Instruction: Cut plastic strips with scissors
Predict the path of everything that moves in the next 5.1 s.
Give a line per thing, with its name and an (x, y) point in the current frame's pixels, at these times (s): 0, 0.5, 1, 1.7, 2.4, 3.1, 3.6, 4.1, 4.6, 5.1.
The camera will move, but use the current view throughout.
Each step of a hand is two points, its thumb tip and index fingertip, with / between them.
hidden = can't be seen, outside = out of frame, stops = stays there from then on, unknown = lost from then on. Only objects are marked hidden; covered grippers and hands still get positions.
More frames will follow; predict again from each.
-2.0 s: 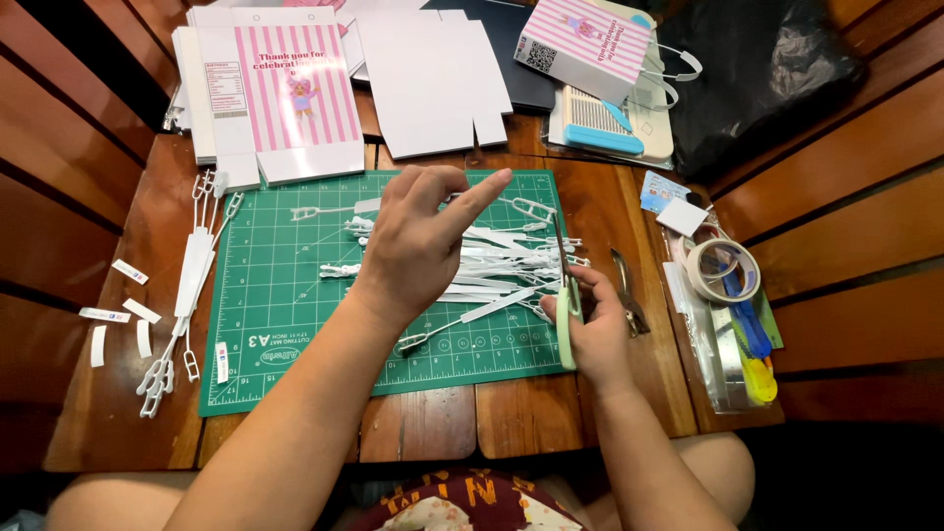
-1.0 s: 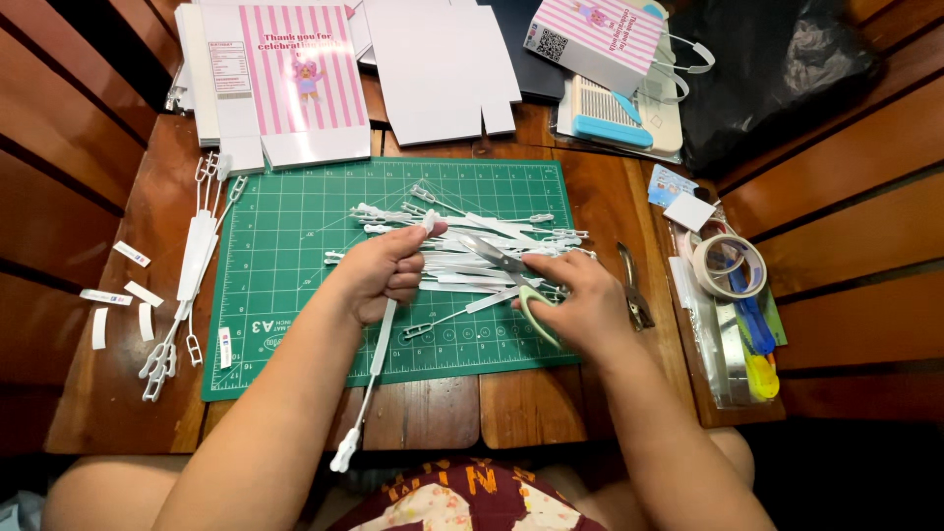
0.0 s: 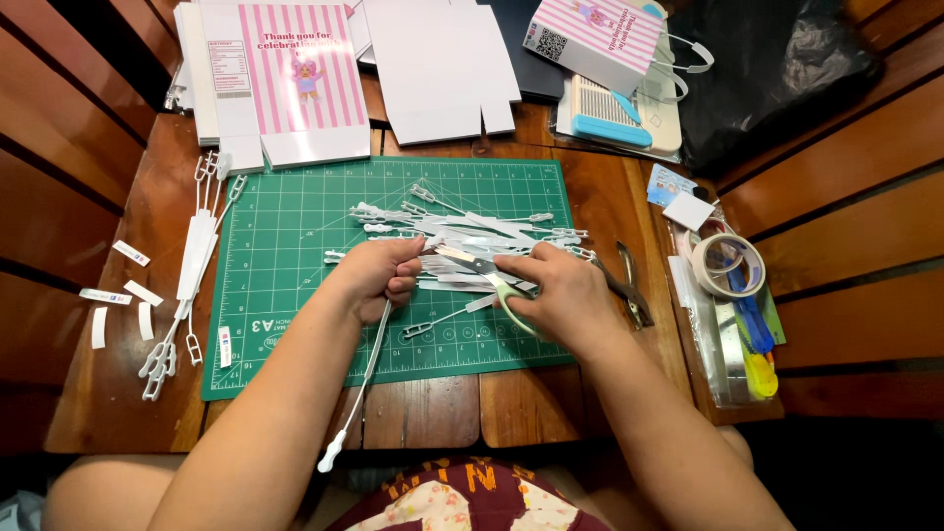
green-handled scissors: (496, 277) (493, 277) (489, 287) (494, 271) (491, 271) (497, 279) (471, 297) (489, 276) (473, 275) (495, 271)
white plastic handle strip: (378, 338) (381, 335) (383, 332) (383, 332) (385, 331) (385, 327) (425, 273) (398, 246) (394, 227) (344, 232)
left hand: (423, 236)/(424, 253) (422, 233)/(416, 250) (419, 227)/(417, 244) (420, 226)/(412, 242) (421, 229)/(431, 231) (408, 221)/(427, 219) (348, 202)/(355, 193) (290, 214)/(300, 204) (455, 255)/(453, 258) (401, 232)/(403, 240)
right hand: (509, 297)/(497, 261) (505, 292)/(490, 262) (479, 310)/(486, 277) (499, 291)/(498, 256) (495, 291)/(493, 259) (483, 290)/(495, 270) (458, 310)/(458, 306) (470, 288)/(471, 275) (457, 287)/(455, 270) (493, 270)/(476, 265)

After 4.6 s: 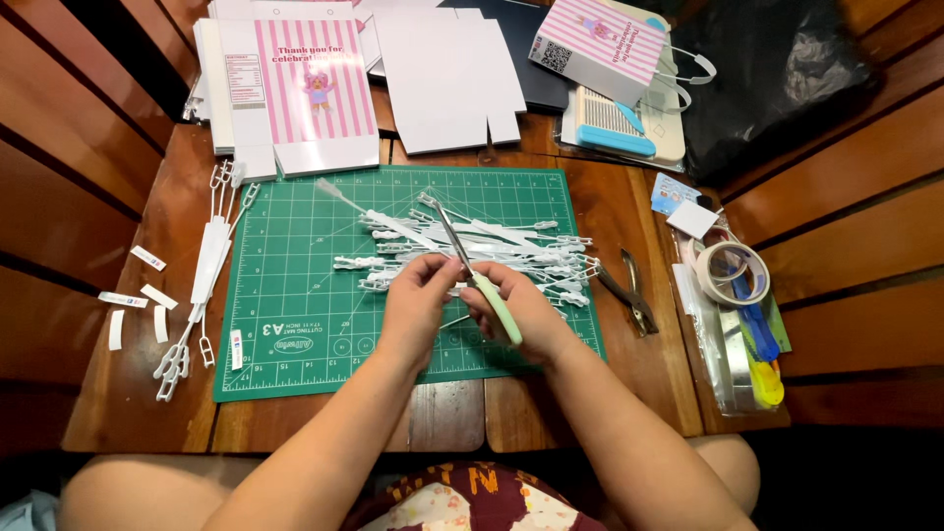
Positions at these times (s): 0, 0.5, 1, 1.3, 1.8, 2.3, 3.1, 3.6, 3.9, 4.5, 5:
green-handled scissors: (478, 279) (499, 275) (508, 283) (506, 285) (484, 287) (480, 290) (481, 289) (509, 287) (514, 286) (522, 289) (533, 301)
white plastic handle strip: (401, 232) (353, 236) (325, 200) (305, 213) (288, 225) (308, 229) (306, 242) (276, 193) (214, 241) (206, 275) hidden
left hand: (460, 259)/(458, 262) (408, 236)/(410, 245) (402, 226)/(401, 226) (374, 217)/(376, 222) (370, 216)/(367, 227) (383, 224)/(377, 228) (383, 224)/(379, 229) (348, 248)/(334, 253) (206, 296)/(203, 306) (322, 229)/(302, 213) (518, 227)/(521, 224)
right hand: (462, 291)/(460, 275) (498, 274)/(481, 270) (485, 299)/(493, 262) (494, 308)/(511, 252) (487, 307)/(487, 262) (482, 309)/(481, 261) (477, 306)/(475, 265) (510, 287)/(500, 277) (515, 285)/(508, 287) (538, 271)/(496, 291) (551, 286)/(506, 306)

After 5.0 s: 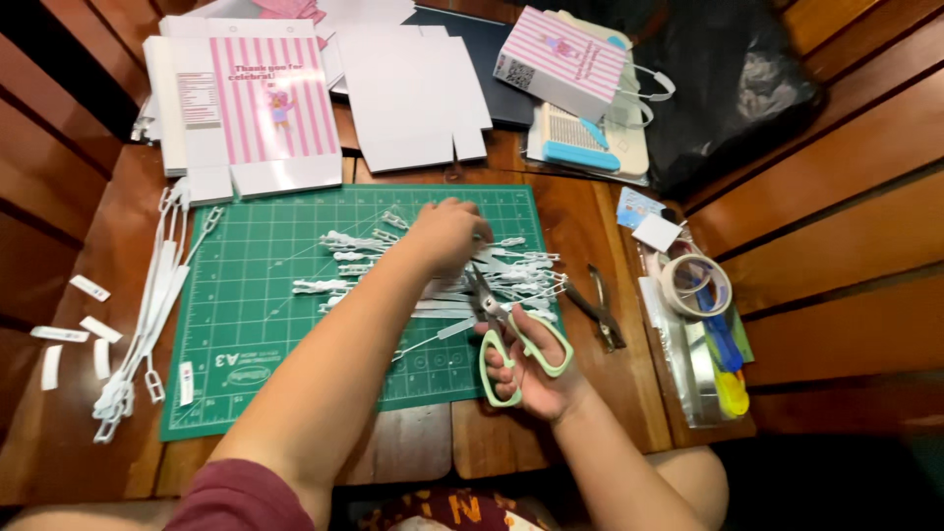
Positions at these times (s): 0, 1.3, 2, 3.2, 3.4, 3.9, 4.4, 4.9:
green-handled scissors: (499, 323) (492, 323) (497, 324) (493, 324) (490, 324) (488, 326) (486, 301) (444, 320)
white plastic handle strip: hidden (405, 218) (415, 252) (373, 266) (355, 272) (354, 271) (405, 278) (390, 268)
left hand: (484, 246)/(487, 243) (473, 214)/(476, 222) (486, 224)/(478, 226) (450, 221)/(452, 216) (438, 216)/(439, 213) (427, 207)/(437, 214) (406, 176)/(409, 176) (311, 173)/(314, 173)
right hand: (516, 308)/(472, 329) (501, 311)/(468, 326) (505, 315)/(475, 325) (498, 321)/(476, 324) (492, 322)/(474, 325) (483, 327)/(472, 326) (459, 313)/(467, 287) (437, 315)/(423, 321)

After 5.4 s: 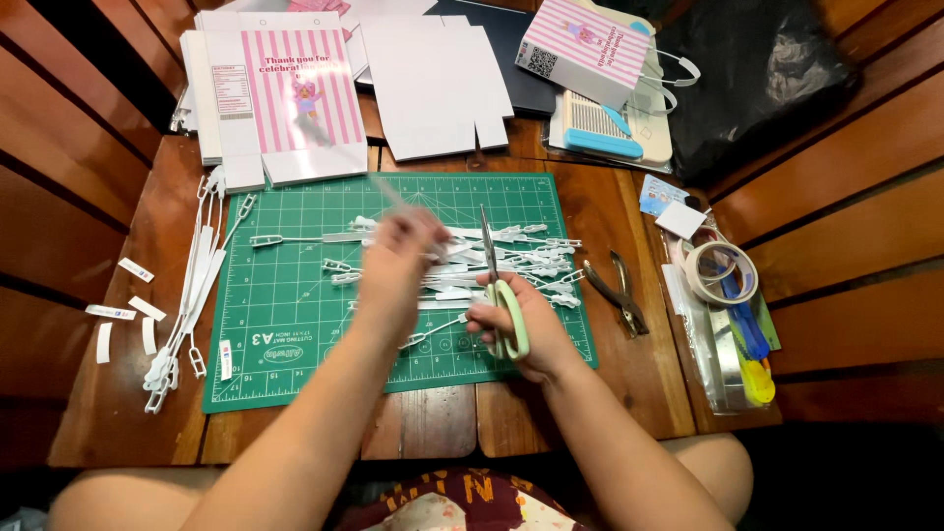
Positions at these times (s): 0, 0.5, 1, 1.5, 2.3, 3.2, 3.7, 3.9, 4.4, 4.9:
green-handled scissors: (497, 288) (505, 285) (520, 276) (511, 280) (495, 302) (496, 298) (494, 297) stops
white plastic handle strip: (395, 199) (383, 213) (375, 212) (356, 216) (330, 173) (337, 164) (337, 166) (334, 170) (336, 175) (312, 186)
left hand: (427, 220)/(426, 219) (461, 270)/(460, 263) (468, 279)/(462, 273) (451, 261)/(444, 260) (406, 231)/(404, 229) (408, 231)/(409, 227) (408, 231)/(407, 228) (407, 234)/(407, 231) (406, 235)/(404, 232) (402, 229)/(399, 227)
right hand: (469, 307)/(478, 280) (479, 303)/(487, 276) (488, 296)/(505, 262) (487, 292)/(497, 266) (486, 323)/(490, 280) (487, 324)/(492, 277) (486, 321)/(489, 279) (491, 318)/(489, 279) (491, 312)/(485, 279) (479, 318)/(485, 279)

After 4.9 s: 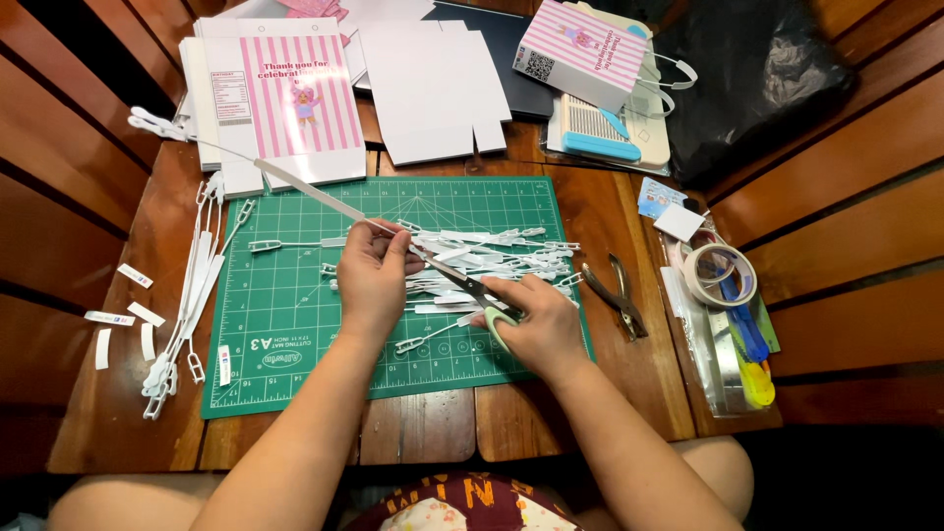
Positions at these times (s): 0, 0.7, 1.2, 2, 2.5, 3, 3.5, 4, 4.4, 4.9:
green-handled scissors: (485, 299) (482, 293) (481, 293) (513, 296) (513, 295) (511, 304) (509, 305) (504, 304) (503, 304) (493, 293)
white plastic handle strip: (310, 190) (300, 224) (301, 230) (113, 216) (146, 294) (141, 304) stops
white plastic handle strip: (336, 242) (336, 242) (336, 242) (336, 242) (336, 242) (336, 242) (351, 241) (343, 272) (349, 279) (411, 280)
left hand: (400, 232)/(396, 230) (405, 230)/(400, 233) (406, 232)/(401, 237) (230, 294)/(214, 309) (136, 365)/(127, 367) (415, 248)/(415, 238) (443, 232)/(448, 229) (383, 171)/(391, 164) (385, 172)/(389, 169) (401, 178)/(399, 164)
right hand: (477, 320)/(482, 281) (469, 313)/(483, 276) (467, 311)/(482, 276) (518, 277)/(482, 301) (528, 281)/(488, 299) (525, 283)/(480, 310) (523, 286)/(482, 310) (513, 293)/(477, 309) (512, 292)/(477, 309) (475, 301)/(470, 287)

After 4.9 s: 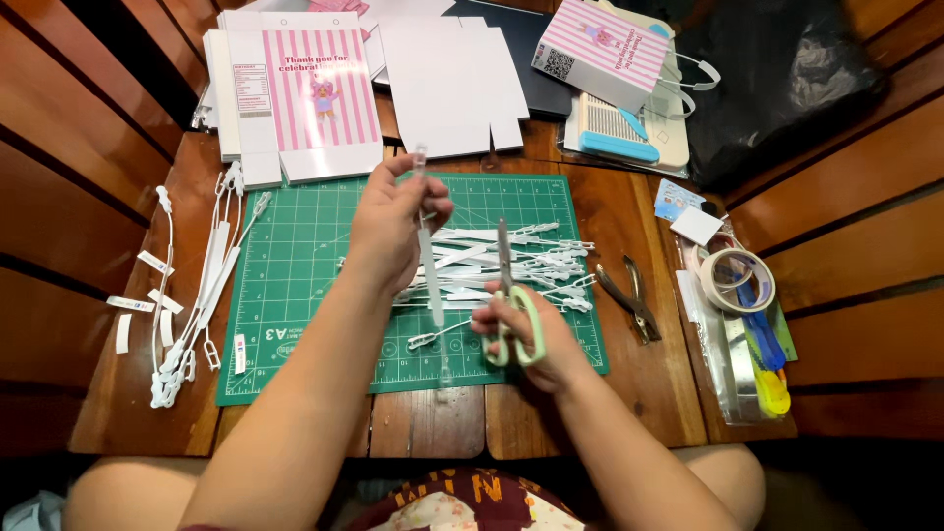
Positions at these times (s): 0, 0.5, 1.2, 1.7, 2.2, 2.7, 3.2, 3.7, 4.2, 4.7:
green-handled scissors: (507, 292) (488, 304) (506, 286) (530, 290) (522, 289) (526, 296) (534, 296) (566, 292) (540, 298) (521, 309)
white plastic handle strip: (431, 276) (411, 258) (436, 209) (380, 197) (314, 200) (181, 258) (198, 291) stops
white plastic handle strip: hidden hidden hidden hidden hidden hidden hidden hidden (414, 264) (384, 286)
left hand: (419, 174)/(418, 160) (356, 174)/(351, 163) (464, 258)/(464, 251) (412, 251)/(415, 241) (347, 261)/(355, 247) (155, 321)/(158, 329) (385, 263)/(375, 245) (514, 243)/(512, 235) (483, 213)/(484, 200) (449, 214)/(461, 227)
right hand: (489, 299)/(484, 284) (459, 330)/(468, 293) (471, 311)/(490, 273) (537, 280)/(508, 284) (533, 282)/(501, 290) (536, 282)/(503, 295) (557, 278)/(502, 298) (587, 283)/(533, 299) (550, 295)/(513, 298) (505, 326)/(512, 289)

